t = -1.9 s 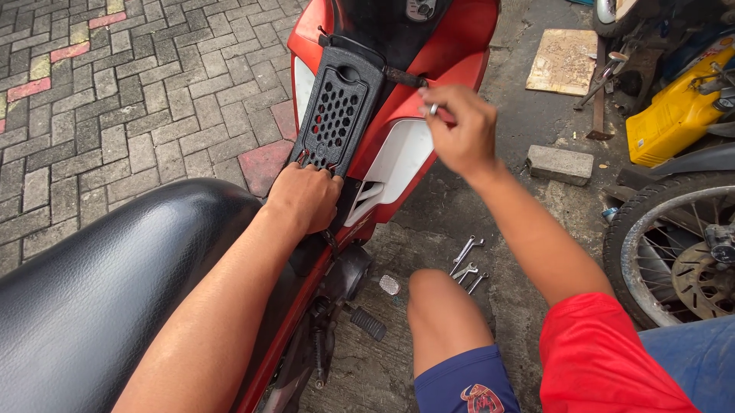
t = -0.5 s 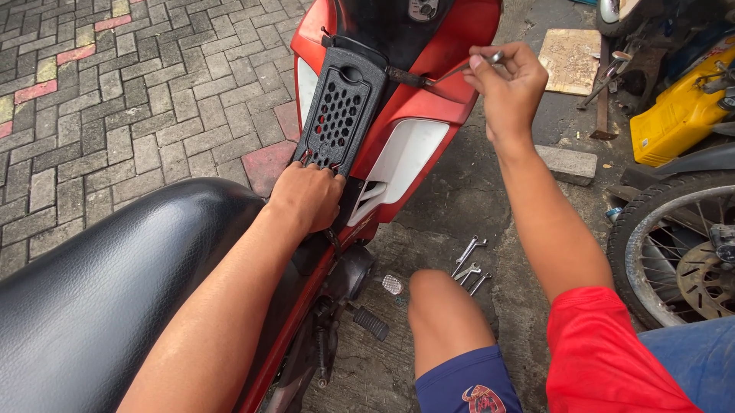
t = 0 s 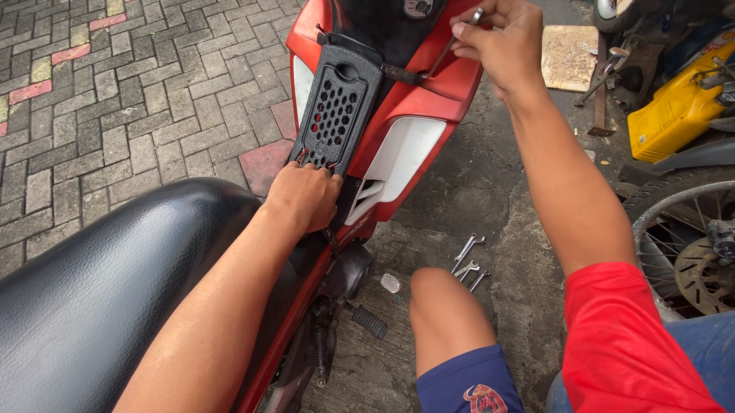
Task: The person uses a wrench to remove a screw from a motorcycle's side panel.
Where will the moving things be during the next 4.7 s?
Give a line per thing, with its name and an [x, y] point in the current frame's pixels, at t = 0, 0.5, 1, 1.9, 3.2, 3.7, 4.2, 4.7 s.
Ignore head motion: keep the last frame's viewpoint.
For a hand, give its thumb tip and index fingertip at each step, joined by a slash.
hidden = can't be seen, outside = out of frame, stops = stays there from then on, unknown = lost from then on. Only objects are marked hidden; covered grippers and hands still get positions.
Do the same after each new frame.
silver offset ring wrench: [451, 45] [432, 59] [422, 114] [454, 89] [440, 55] [414, 120] [451, 96] [453, 55]
right hand: [457, 28]/[463, 19] [430, 57]/[429, 50] [411, 116]/[403, 116] [465, 90]/[477, 85] [440, 52]/[442, 42] [408, 139]/[399, 143] [457, 100]/[467, 96] [462, 45]/[468, 35]

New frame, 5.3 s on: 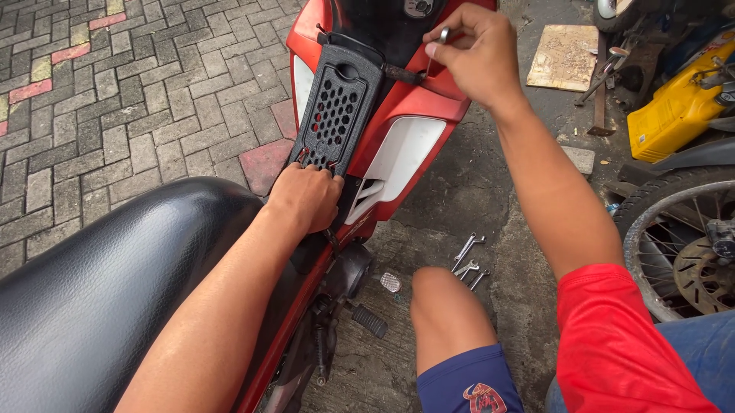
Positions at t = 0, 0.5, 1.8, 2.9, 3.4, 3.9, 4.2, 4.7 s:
silver offset ring wrench: [434, 54] [423, 104] [467, 68] [443, 48] [423, 102] [414, 119] [416, 121] [456, 89]
right hand: [432, 50]/[437, 38] [416, 106]/[412, 107] [482, 61]/[490, 53] [443, 41]/[449, 31] [414, 104]/[410, 103] [400, 137]/[399, 133] [412, 108]/[413, 106] [439, 86]/[438, 88]

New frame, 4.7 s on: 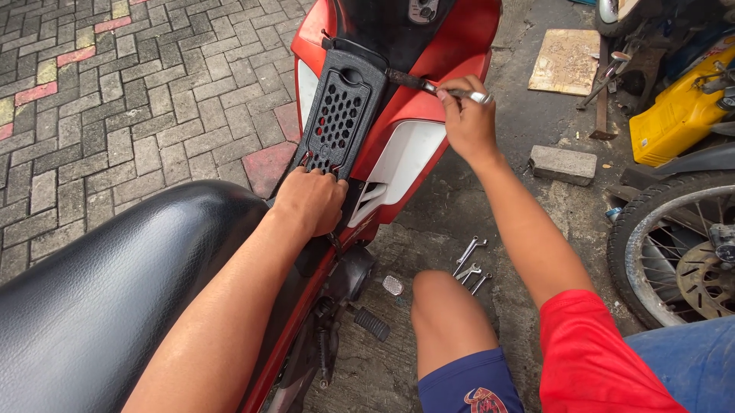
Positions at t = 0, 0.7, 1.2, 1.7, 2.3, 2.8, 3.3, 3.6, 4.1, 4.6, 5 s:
silver offset ring wrench: [458, 94] [448, 49] [438, 65] [415, 127] [457, 87] [465, 64] [456, 58] [443, 61] [415, 126] [451, 112] [467, 74]
right hand: [442, 91]/[440, 93] [435, 66]/[432, 68] [427, 77]/[428, 77] [418, 120]/[415, 115] [442, 84]/[436, 92] [447, 70]/[446, 70] [439, 70]/[436, 69] [430, 73]/[433, 74] [411, 120]/[413, 115] [438, 104]/[434, 102] [449, 79]/[447, 75]

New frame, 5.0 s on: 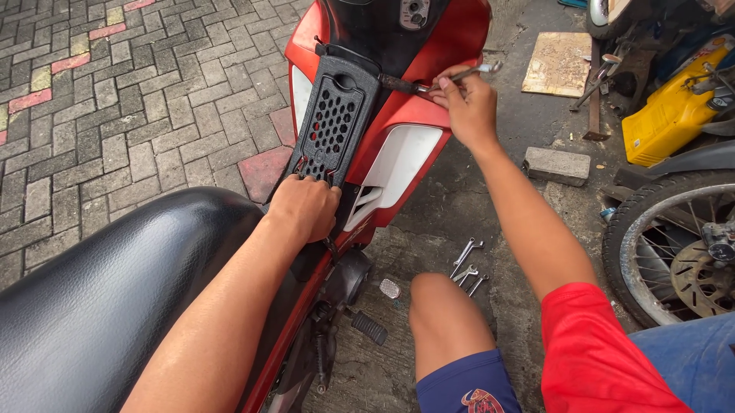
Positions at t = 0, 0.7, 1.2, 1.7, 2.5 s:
silver offset ring wrench: [459, 76] [440, 49] [416, 103] [416, 127] [459, 65]
right hand: [442, 81]/[439, 77] [430, 66]/[426, 64] [430, 110]/[413, 99] [412, 126]/[409, 122] [444, 74]/[441, 70]

